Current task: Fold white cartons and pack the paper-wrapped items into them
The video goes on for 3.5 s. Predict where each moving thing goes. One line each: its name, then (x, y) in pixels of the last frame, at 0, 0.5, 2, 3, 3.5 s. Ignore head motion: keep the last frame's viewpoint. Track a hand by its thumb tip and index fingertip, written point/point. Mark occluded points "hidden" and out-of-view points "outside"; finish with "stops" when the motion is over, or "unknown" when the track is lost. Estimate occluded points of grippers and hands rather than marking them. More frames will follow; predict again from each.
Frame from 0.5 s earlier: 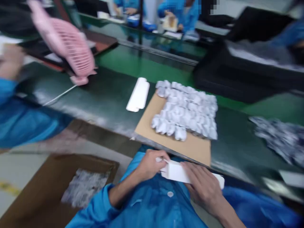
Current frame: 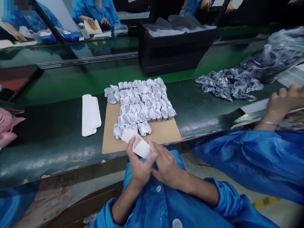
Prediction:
white carton blank: (141, 147) (141, 159) (137, 152) (156, 143) (132, 149)
left hand: (152, 151)/(131, 136) (147, 154)/(142, 145) (144, 151)/(131, 134) (160, 142)/(159, 130) (136, 155)/(120, 139)
right hand: (148, 161)/(149, 140) (150, 140)/(144, 139) (140, 142)/(138, 142) unknown

